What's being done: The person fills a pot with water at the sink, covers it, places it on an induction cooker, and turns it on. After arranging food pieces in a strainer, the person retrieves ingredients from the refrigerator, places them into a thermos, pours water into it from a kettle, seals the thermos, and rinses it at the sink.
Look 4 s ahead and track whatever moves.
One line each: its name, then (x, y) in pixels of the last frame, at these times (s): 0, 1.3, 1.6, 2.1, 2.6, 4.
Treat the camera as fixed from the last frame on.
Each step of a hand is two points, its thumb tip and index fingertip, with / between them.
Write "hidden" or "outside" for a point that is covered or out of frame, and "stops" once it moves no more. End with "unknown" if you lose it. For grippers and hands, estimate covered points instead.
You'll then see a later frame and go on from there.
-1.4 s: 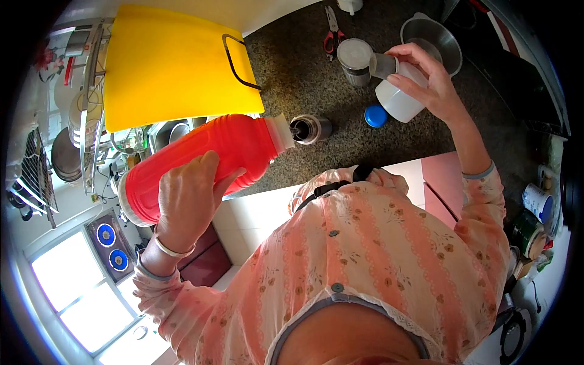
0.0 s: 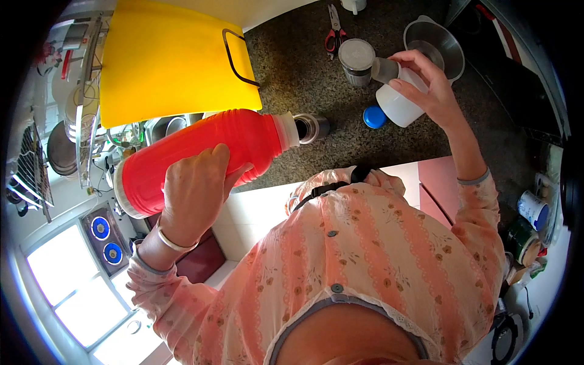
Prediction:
large red vacuum flask: (206, 159) (157, 186) (153, 182) (178, 186) (211, 145) (243, 53)
white plastic flask cap: (402, 99) (381, 125) (375, 127) (359, 105) (268, 48) (233, 21)
grey flask stopper: (385, 70) (329, 101) (320, 104) (294, 86) (166, 102) hidden
left hand: (245, 168)/(214, 169) (184, 168)/(175, 167) (183, 165)/(174, 162) (168, 181)/(166, 183) (199, 159)/(200, 160) (241, 75)/(235, 73)
right hand: (393, 86)/(391, 63) (333, 115)/(336, 91) (323, 119)/(327, 94) (302, 99)/(303, 75) (182, 102)/(160, 88) (321, 144)/(314, 101)

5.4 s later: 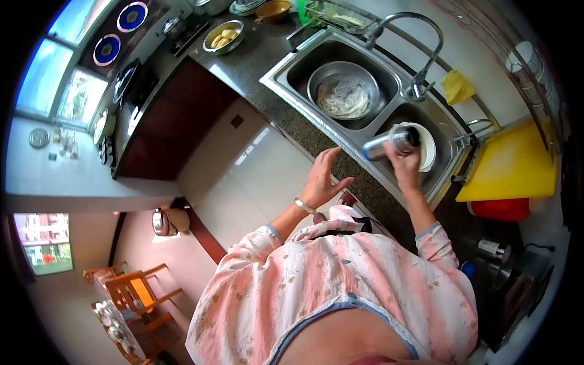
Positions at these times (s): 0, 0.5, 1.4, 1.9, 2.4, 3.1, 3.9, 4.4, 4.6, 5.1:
small steel thermos bottle: (391, 143) (379, 132) (384, 118) (388, 116) (383, 116) (391, 120) (412, 148) (474, 233) (477, 235) (473, 226)
left hand: (347, 178)/(337, 150) (364, 147)/(370, 119) (368, 115)/(390, 107) (375, 109)/(394, 108) (368, 116)/(383, 105) (372, 140)/(378, 113) (392, 161)/(398, 136) (398, 175)/(415, 152) (384, 164)/(395, 147) (363, 159)/(367, 147)
right hand: (387, 145)/(398, 133) (405, 140)/(402, 123) (396, 141)/(393, 140) (404, 142)/(402, 149) (406, 145)/(399, 149) (405, 129)/(406, 128) (402, 164)/(437, 145) (451, 221)/(464, 229) (459, 229)/(468, 238) (465, 227)/(475, 237)

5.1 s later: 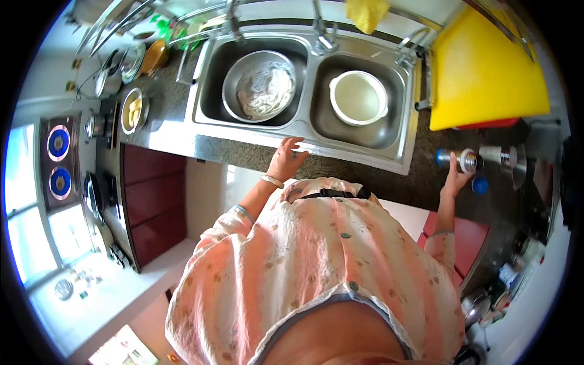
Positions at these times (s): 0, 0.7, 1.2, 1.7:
left hand: (306, 154)/(303, 139) (261, 190)/(254, 181) (197, 216)/(193, 212) (176, 185)/(173, 179)
right hand: (454, 154)/(470, 157) (304, 115)/(305, 105) (285, 96)/(293, 99) (287, 102)/(295, 103)

